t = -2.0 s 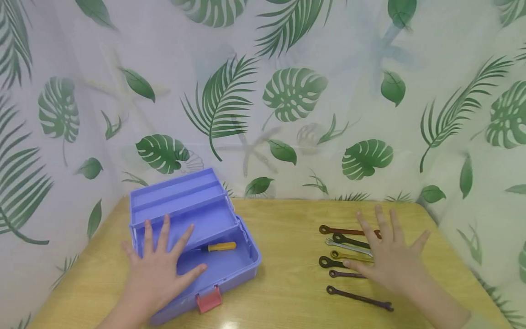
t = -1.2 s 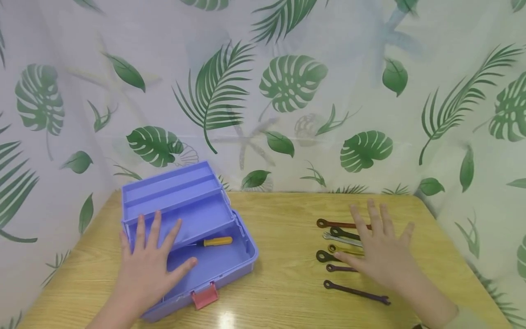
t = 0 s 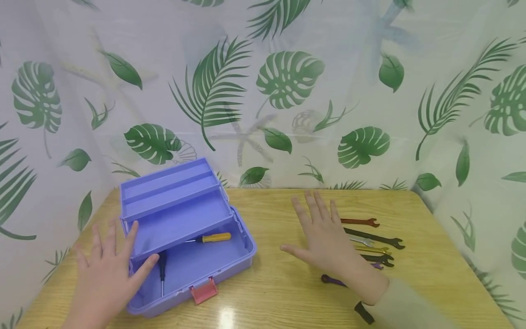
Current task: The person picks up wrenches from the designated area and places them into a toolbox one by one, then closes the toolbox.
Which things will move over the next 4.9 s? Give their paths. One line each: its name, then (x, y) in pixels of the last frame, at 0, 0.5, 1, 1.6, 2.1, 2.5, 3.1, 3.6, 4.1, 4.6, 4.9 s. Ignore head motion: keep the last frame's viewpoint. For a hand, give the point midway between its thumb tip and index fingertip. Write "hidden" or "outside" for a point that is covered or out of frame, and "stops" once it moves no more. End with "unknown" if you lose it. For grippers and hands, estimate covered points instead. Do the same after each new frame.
purple plastic toolbox: (187, 231) (187, 231) (187, 231) (187, 231) (186, 231) (189, 231) (195, 230) (204, 229) (217, 225) (227, 223) (232, 223)
left hand: (166, 231) (155, 241) (155, 251) (161, 256) (162, 258) (163, 259) (169, 253) (178, 245) (190, 237) (198, 234) (203, 233)
right hand: (295, 215) (268, 217) (252, 222) (245, 223) (244, 224) (247, 228) (253, 231) (260, 234) (270, 236) (278, 236) unknown

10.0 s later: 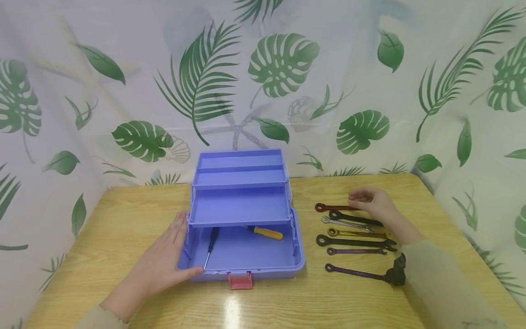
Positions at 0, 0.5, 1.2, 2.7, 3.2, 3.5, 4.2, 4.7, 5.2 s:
red wrench: (345, 207) (344, 207) (344, 207) (342, 207) (342, 202) (340, 197) (328, 186) (312, 189) (291, 194)
right hand: (349, 195) (347, 200) (346, 203) (346, 205) (347, 201) (347, 196) (336, 187) (323, 188) (303, 193)

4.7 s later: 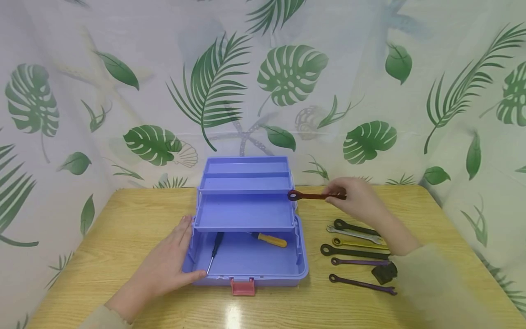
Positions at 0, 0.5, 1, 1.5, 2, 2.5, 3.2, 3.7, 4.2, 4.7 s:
red wrench: (317, 196) (296, 201) (272, 208) (251, 210) (245, 218) (245, 223) (247, 223) stops
right hand: (328, 196) (309, 200) (286, 205) (267, 208) (260, 215) (259, 217) (261, 214) (269, 208) (288, 201) (308, 195)

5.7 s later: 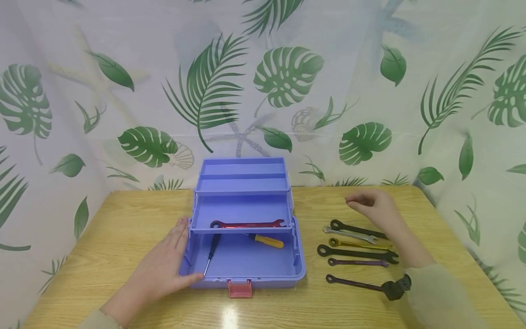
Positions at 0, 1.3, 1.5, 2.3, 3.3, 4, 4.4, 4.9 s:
right hand: (346, 198) (367, 220) (366, 220) stops

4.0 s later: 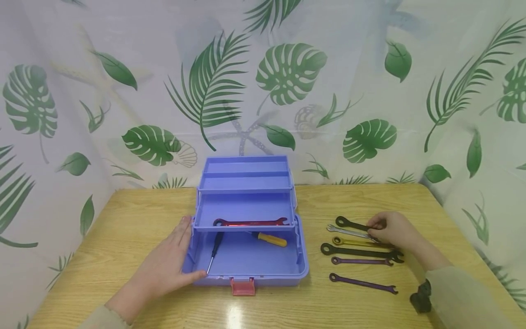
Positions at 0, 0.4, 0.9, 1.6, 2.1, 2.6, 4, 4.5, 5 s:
black wrench: (366, 228) (368, 226) (366, 225) (357, 212) (347, 204) (330, 199) (268, 205) (254, 208) (244, 214)
right hand: (367, 225) (367, 224) (367, 221) (357, 209) (350, 203) (336, 198) (278, 203) (265, 205) (256, 209)

